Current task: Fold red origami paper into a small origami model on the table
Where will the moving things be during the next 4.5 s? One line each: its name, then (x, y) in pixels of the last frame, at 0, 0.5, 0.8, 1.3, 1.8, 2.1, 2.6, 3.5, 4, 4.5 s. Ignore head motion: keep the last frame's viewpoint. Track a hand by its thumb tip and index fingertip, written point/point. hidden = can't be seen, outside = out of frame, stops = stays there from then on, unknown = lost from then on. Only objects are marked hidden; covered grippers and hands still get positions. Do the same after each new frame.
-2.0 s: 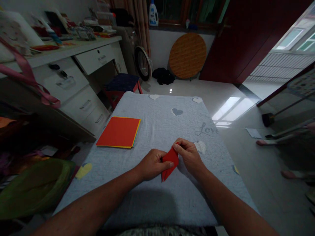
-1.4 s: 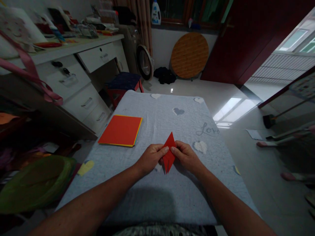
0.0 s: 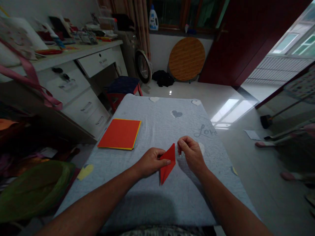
folded red origami paper: (168, 163) (164, 155) (166, 160) (173, 146) (169, 148) (168, 150) stops
left hand: (172, 163)/(170, 164) (165, 147)/(162, 142) (168, 151)/(166, 150) (168, 155)/(166, 147) (161, 149)/(166, 147) (163, 152)/(168, 150) (161, 159)/(167, 148) (162, 146)/(160, 148) (161, 147)/(165, 144) (164, 151)/(167, 149)
right hand: (178, 141)/(179, 147) (169, 150)/(171, 144) (168, 153)/(168, 152) (172, 148)/(176, 150) (175, 156)/(174, 148) (172, 155)/(168, 153) (172, 154)/(167, 152) (172, 146)/(171, 150) (172, 147)/(170, 148) (171, 148)/(168, 148)

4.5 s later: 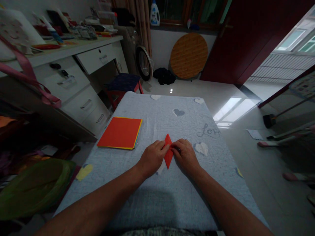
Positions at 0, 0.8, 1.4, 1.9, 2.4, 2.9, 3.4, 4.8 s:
left hand: (166, 151)/(169, 149) (157, 159)/(164, 151) (157, 159)/(163, 150) (157, 157)/(162, 150) (165, 152)/(163, 152) (168, 151)/(170, 145) (166, 147)/(166, 144) (161, 151)/(160, 154)
right hand: (173, 148)/(170, 148) (170, 160)/(165, 151) (173, 157)/(170, 154) (176, 152)/(174, 150) (174, 153)/(170, 150) (174, 158)/(167, 141) (171, 154)/(166, 150) (172, 151)/(173, 155)

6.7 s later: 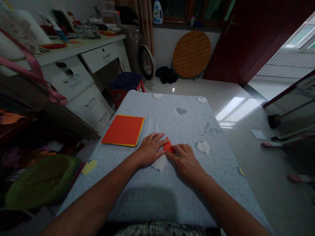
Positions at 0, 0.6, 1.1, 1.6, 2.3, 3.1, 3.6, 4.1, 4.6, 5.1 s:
left hand: (165, 151)/(169, 140) (163, 152)/(169, 140) (162, 152)/(169, 140) (164, 151)/(169, 140) (164, 153)/(163, 137) (167, 149)/(166, 144) (169, 149)/(170, 150) (172, 149)/(173, 150) stops
right hand: (174, 159)/(165, 153) (180, 157)/(169, 154) (182, 158)/(174, 155) (174, 162)/(166, 155) (176, 153)/(174, 152) (172, 153)/(170, 155) (176, 149)/(175, 149) (175, 149)/(173, 150) (174, 151)/(173, 153) (175, 152)/(175, 154)

